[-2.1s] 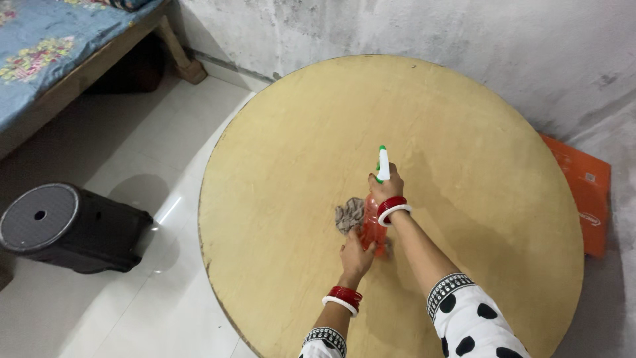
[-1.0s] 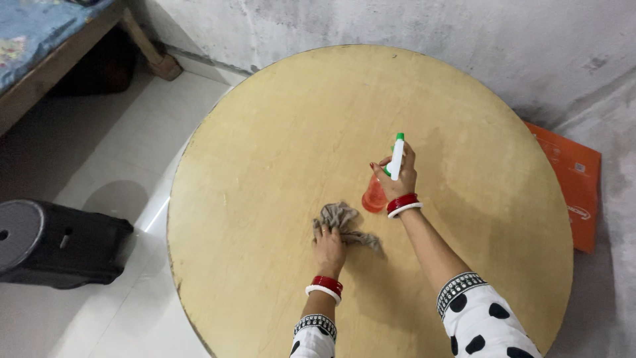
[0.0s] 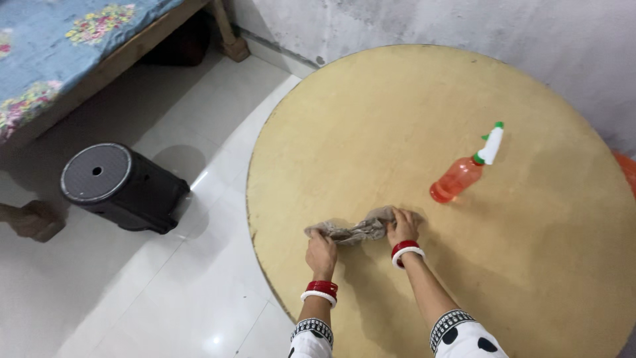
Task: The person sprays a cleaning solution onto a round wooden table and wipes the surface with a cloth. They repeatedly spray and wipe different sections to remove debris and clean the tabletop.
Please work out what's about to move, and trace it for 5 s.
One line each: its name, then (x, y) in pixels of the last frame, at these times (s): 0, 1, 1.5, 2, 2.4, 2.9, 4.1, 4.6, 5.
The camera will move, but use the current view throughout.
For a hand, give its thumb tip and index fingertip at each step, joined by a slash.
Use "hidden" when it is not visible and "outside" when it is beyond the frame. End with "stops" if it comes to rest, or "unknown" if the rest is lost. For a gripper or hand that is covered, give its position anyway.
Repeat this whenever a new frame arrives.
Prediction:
grey cloth: (362, 230) (325, 232) (314, 192) (311, 160) (311, 143) (279, 144) (274, 167) (252, 206) (285, 217)
left hand: (326, 238)/(320, 234) (301, 254)/(299, 236) (294, 216)/(292, 200) (284, 195)/(282, 181) (281, 190)/(280, 176) (276, 195)/(273, 181) (274, 220)/(264, 204) (281, 241)/(264, 218) (307, 256)/(294, 231)
right hand: (388, 222)/(392, 207) (314, 244)/(322, 226) (307, 209)/(314, 188) (306, 176)/(312, 153) (308, 159)/(316, 134) (285, 174)/(275, 150) (293, 201)/(278, 182) (287, 236)/(271, 224) (307, 243)/(300, 233)

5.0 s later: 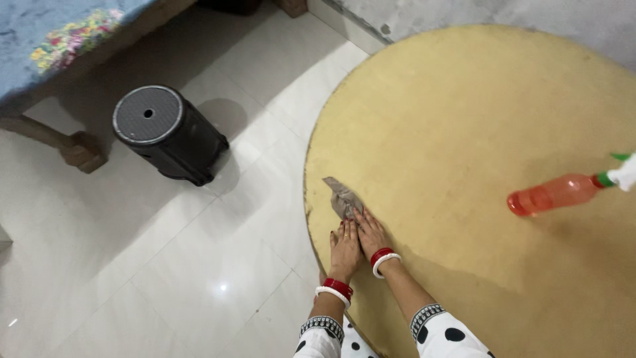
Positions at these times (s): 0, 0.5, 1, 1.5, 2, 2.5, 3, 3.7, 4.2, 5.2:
grey cloth: (346, 204) (393, 215) (449, 232) (468, 234) (481, 239) (488, 254) (479, 280) (523, 257) (563, 243) (598, 277)
left hand: (360, 247)/(350, 218) (399, 261)/(395, 230) (454, 277)/(452, 245) (471, 278)/(469, 248) (478, 282)/(477, 256) (482, 304)/(479, 277) (492, 334)/(481, 300) (531, 297)/(525, 267) (566, 282)/(560, 254) (582, 301)/(583, 278)
right hand: (360, 233)/(353, 220) (396, 244)/(396, 226) (447, 259)/(452, 241) (470, 258)/(476, 240) (481, 266)/(488, 247) (486, 282)/(487, 264) (483, 313)/(479, 294) (534, 282)/(527, 262) (571, 267)/(566, 248) (584, 307)/(588, 290)

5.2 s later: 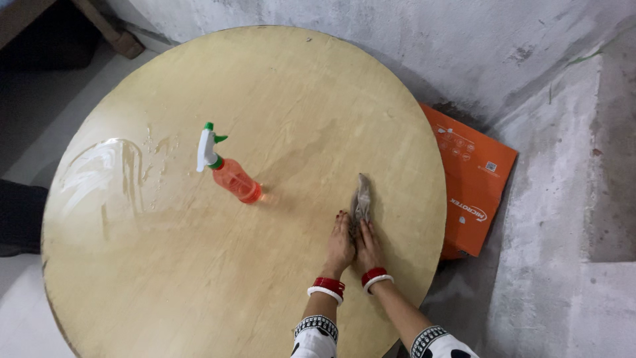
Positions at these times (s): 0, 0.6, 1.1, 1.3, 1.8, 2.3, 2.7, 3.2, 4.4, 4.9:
grey cloth: (361, 208) (326, 217) (302, 190) (288, 179) (286, 151) (341, 155) (353, 187) (317, 205) (328, 236) (367, 228)
left hand: (348, 233)/(345, 212) (309, 237)/(299, 219) (299, 219)/(286, 203) (301, 215)/(282, 201) (302, 213)/(279, 199) (305, 215)/(283, 200) (305, 223)/(286, 206) (305, 229)/(287, 212) (313, 263)/(292, 244) (315, 271)/(296, 251)
right hand: (357, 238)/(360, 222) (319, 247)/(312, 226) (304, 215)/(293, 200) (295, 203)/(282, 188) (285, 175)/(280, 159) (331, 177)/(332, 157) (340, 208)/(346, 188) (316, 238)/(310, 219) (328, 266)/(325, 246) (355, 256)/(363, 234)

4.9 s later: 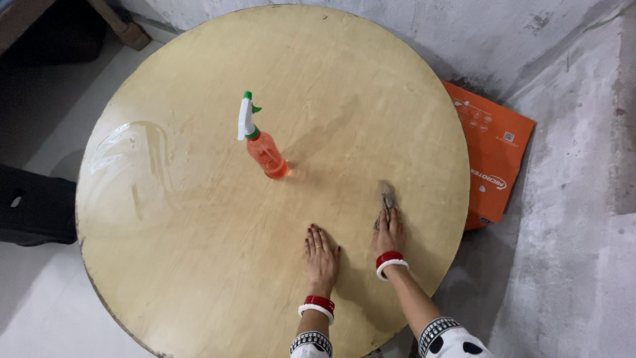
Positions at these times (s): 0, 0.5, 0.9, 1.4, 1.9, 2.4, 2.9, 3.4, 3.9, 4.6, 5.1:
grey cloth: (387, 203) (342, 209) (307, 225) (320, 237) (370, 232) (383, 234) (350, 237) (316, 236) (290, 236) (272, 222) (251, 203)
left hand: (338, 246)/(318, 227) (325, 264)/(312, 243) (308, 276)/(300, 253) (319, 277)/(302, 256) (360, 282)/(348, 259) (361, 285)/(351, 260) (330, 287)/(321, 261) (292, 283)/(283, 259) (274, 282)/(271, 256) (246, 260)/(242, 236) (222, 241)/(215, 219)
right hand: (375, 230)/(383, 209) (335, 236)/(333, 216) (306, 253)/(299, 240) (326, 267)/(319, 251) (374, 257)/(369, 238) (382, 260)/(380, 238) (344, 269)/(342, 247) (309, 268)/(306, 246) (281, 261)/(282, 243) (256, 244)/(261, 225) (238, 223)/(241, 205)

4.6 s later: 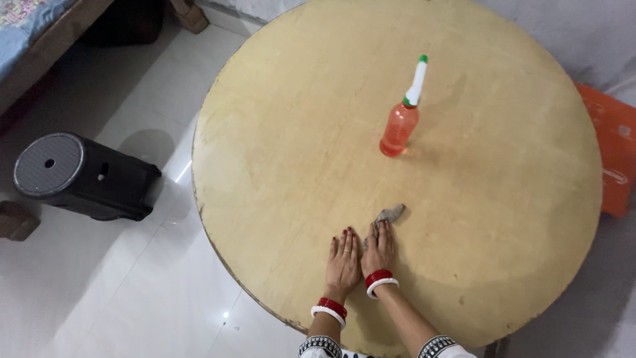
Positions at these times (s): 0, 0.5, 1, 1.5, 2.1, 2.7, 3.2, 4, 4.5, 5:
grey cloth: (385, 220) (358, 200) (347, 195) (334, 200) (335, 193) (339, 170) (333, 163) (285, 120) (277, 133) (318, 180)
left hand: (358, 257)/(353, 233) (333, 238)/(324, 217) (315, 231)/(312, 210) (297, 231)/(304, 209) (289, 222)/(301, 204) (285, 198)/(296, 183) (267, 176)/(278, 161) (249, 145)/(259, 130) (249, 156)/(261, 141) (260, 194)/(274, 178)
right hand: (369, 241)/(373, 223) (345, 221)/(348, 202) (327, 215)/(336, 195) (309, 216)/(325, 201) (310, 201)/(328, 188) (317, 178)/(332, 164) (310, 169)/(328, 158) (268, 138)/(275, 122) (257, 151)/(266, 142) (296, 197)/(313, 184)

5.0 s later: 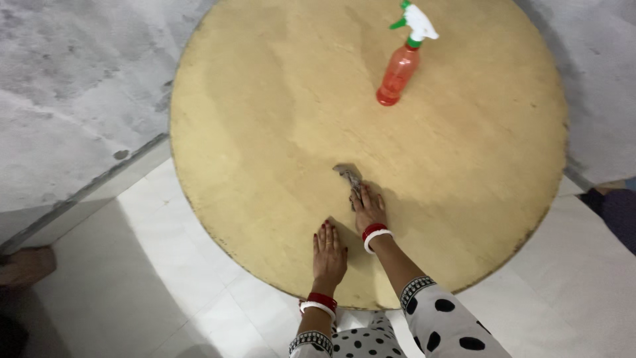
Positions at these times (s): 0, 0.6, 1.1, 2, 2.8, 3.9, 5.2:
grey cloth: (353, 182) (379, 191) (421, 164) (440, 204) (345, 230) (329, 218) (278, 202)
left hand: (346, 246)/(333, 225) (385, 234)/(373, 210) (391, 224)/(369, 207) (384, 235)/(370, 212) (323, 258)/(323, 231) (287, 224)/(291, 199) (258, 216)/(266, 195)
right hand: (361, 211)/(354, 189) (386, 218)/(383, 199) (424, 191)/(427, 168) (425, 230)/(436, 211) (330, 262)/(338, 242) (307, 236)/(316, 221) (259, 230)/(270, 213)

